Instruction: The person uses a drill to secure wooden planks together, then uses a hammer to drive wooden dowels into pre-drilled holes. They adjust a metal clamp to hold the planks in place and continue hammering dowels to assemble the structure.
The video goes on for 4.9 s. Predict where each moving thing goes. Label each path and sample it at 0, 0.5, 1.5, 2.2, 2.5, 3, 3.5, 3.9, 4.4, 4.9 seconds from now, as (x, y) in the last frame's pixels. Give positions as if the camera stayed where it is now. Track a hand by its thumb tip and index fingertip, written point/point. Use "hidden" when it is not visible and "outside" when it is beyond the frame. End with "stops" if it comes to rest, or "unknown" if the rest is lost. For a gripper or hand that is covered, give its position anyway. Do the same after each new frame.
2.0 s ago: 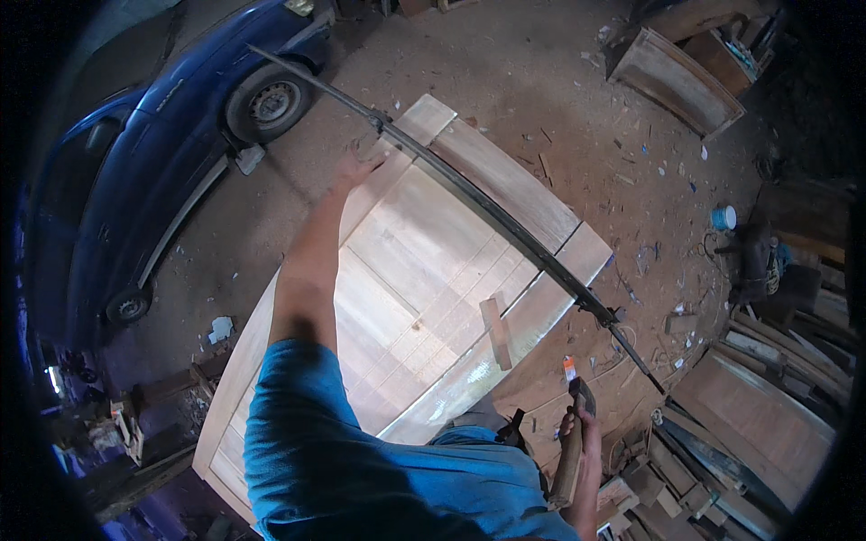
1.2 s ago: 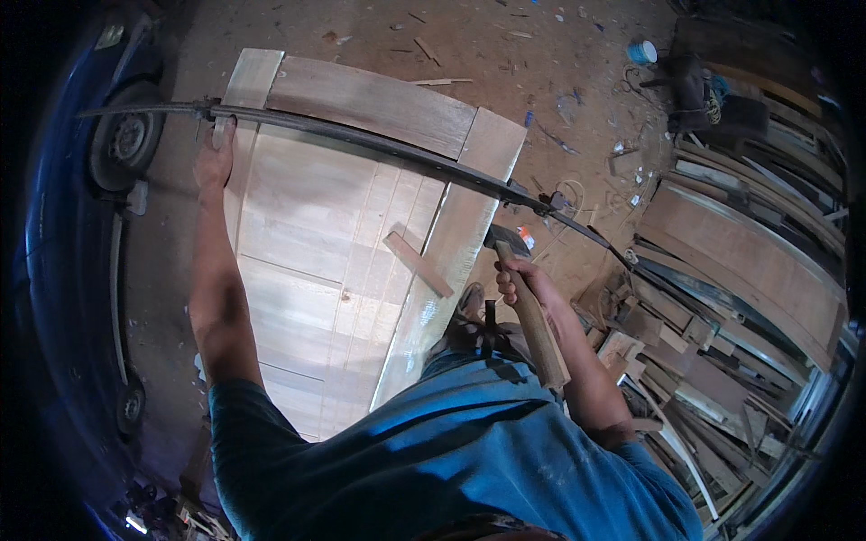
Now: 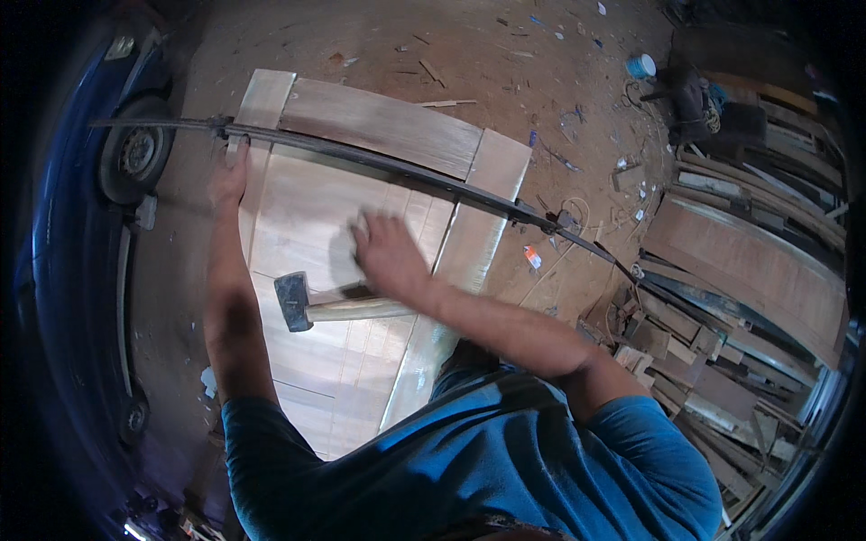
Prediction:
wooden-handled sledge hammer: (336, 310) (336, 310) (336, 310) (336, 310) (345, 309) (373, 259) (379, 228) (377, 241) stops
long metal bar clamp: (386, 162) (396, 165) (384, 164) (357, 146) (357, 146) (357, 146) (357, 146) (330, 142) stops
short wooden block: (233, 143) (231, 144) (237, 145) (242, 148) (240, 148) (236, 149) (233, 149) (239, 149) (195, 249) (295, 336)
left hand: (248, 144)/(221, 149) (246, 143)/(219, 144) (258, 139)/(223, 144) (266, 152)/(231, 143) (281, 172)/(237, 143) (288, 165)/(239, 139) (241, 146)/(246, 153) (247, 147)/(245, 154) (198, 266)/(205, 269) (312, 350)/(318, 351)
right hand: (364, 259)/(363, 233) (408, 175)/(406, 169) (569, 246)/(568, 235) (462, 300)/(455, 271) (371, 332)/(350, 298) (419, 278)/(415, 247) (419, 233)/(402, 208) (360, 159)/(355, 143) (354, 156)/(365, 148) (360, 186)/(357, 156)

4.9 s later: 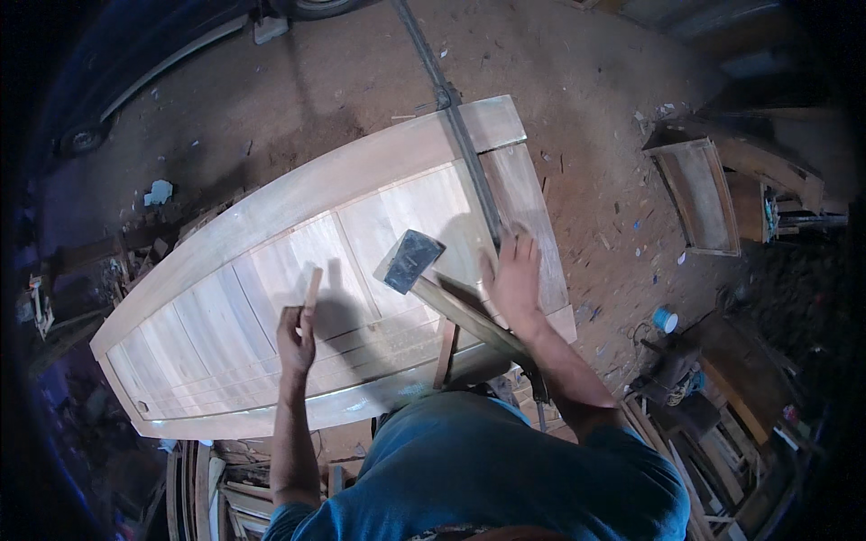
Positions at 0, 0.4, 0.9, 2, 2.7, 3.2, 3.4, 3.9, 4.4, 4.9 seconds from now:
wooden-handled sledge hammer: (447, 302) (442, 280) (381, 30) (392, 63) (485, 33) (522, 73) (543, 124) (381, 325) (389, 340) (389, 340)
long metal bar clamp: (489, 210) (499, 229) (499, 229) (499, 229) (499, 229) (499, 229) (499, 229) (499, 229) (499, 232) (491, 210)
short wooden block: (313, 291) (313, 285) (313, 278) (313, 278) (313, 278) (313, 278) (313, 278) (313, 272) (317, 192) (385, 117)
left hand: (307, 309)/(307, 313) (359, 297)/(334, 277) (379, 260)/(351, 239) (354, 206)/(310, 158) (356, 213)/(310, 156) (352, 208)/(319, 151) (345, 205)/(307, 156) (325, 282)/(295, 260) (315, 205)/(313, 189) (393, 123)/(396, 119)
right hand: (480, 257)/(499, 237) (444, 306)/(448, 276) (399, 65)/(401, 56) (427, 76)/(413, 63) (481, 40)/(476, 27) (549, 88)/(545, 68) (532, 146)/(531, 119) (386, 351)/(402, 331) (500, 303)/(527, 287) (519, 290)/(522, 289)

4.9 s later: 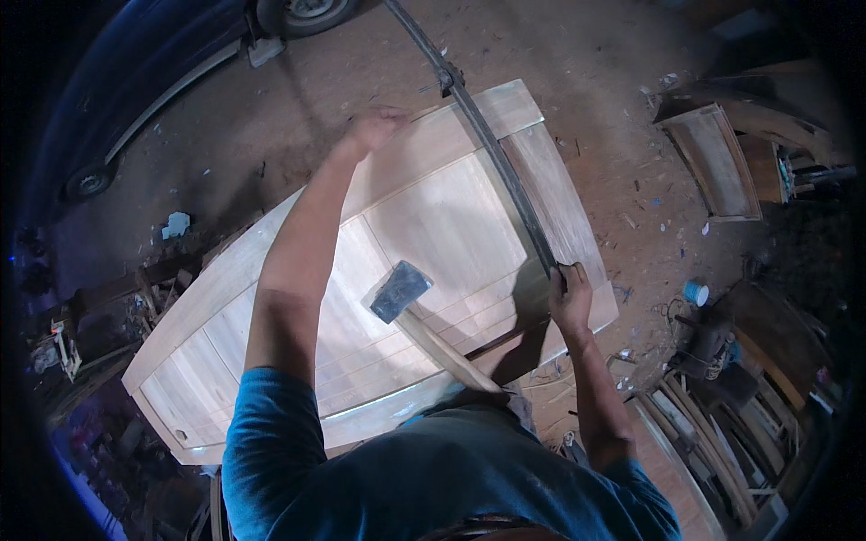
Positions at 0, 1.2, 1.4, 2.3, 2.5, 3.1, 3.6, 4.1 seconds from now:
long metal bar clamp: (518, 196) (517, 178) (514, 177) (529, 218) (536, 234) (538, 259) (537, 255) (536, 250)
short wooden block: (399, 116) (440, 102) (437, 101) hidden hidden hidden hidden hidden
longer flat wooden strip: (492, 346) (492, 346) (492, 346) (492, 346) (492, 346) (495, 364) (539, 352) (557, 345)
left hand: (407, 122)/(409, 118) (457, 107)/(441, 106) (450, 107)/(437, 102) (522, 233)/(534, 194) (539, 273)/(572, 242) (564, 339)/(590, 330) (561, 331)/(584, 325) (561, 329)/(584, 327)
right hand: (557, 274)/(559, 272) (561, 274)/(565, 281) (562, 278)/(565, 285) (566, 290)/(571, 289) (567, 306)/(574, 290) (506, 386)/(513, 367) (529, 348)/(529, 337) (552, 332)/(554, 328)

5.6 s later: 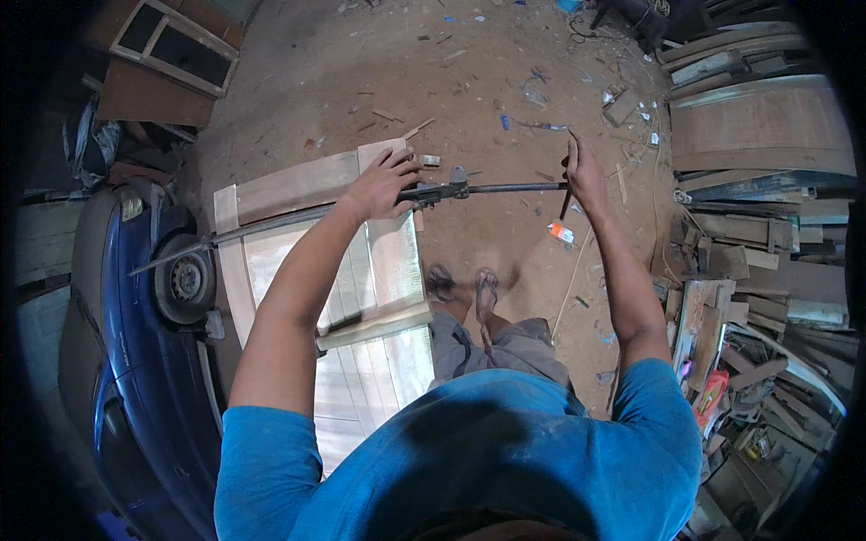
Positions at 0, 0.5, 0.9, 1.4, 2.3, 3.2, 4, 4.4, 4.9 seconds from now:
long metal bar clamp: (345, 207) (336, 204) (320, 213) (330, 214) (336, 212) (335, 212) (332, 210) (338, 207) (337, 205)
left hand: (410, 205)/(421, 176) (417, 204)/(431, 171) (413, 208)/(425, 173) (409, 209)/(418, 180) (405, 210)/(417, 181) (407, 208)/(414, 178) (409, 199)/(413, 161) (380, 332)/(361, 316) (449, 312)/(448, 304)
right hand: (566, 149)/(572, 135) (576, 194)/(557, 208) (578, 147)/(576, 139) (591, 213)/(579, 204) (576, 178)/(575, 166) (565, 148)/(565, 140) (567, 226)/(570, 231) (557, 197)/(562, 181) (553, 153)/(563, 178)

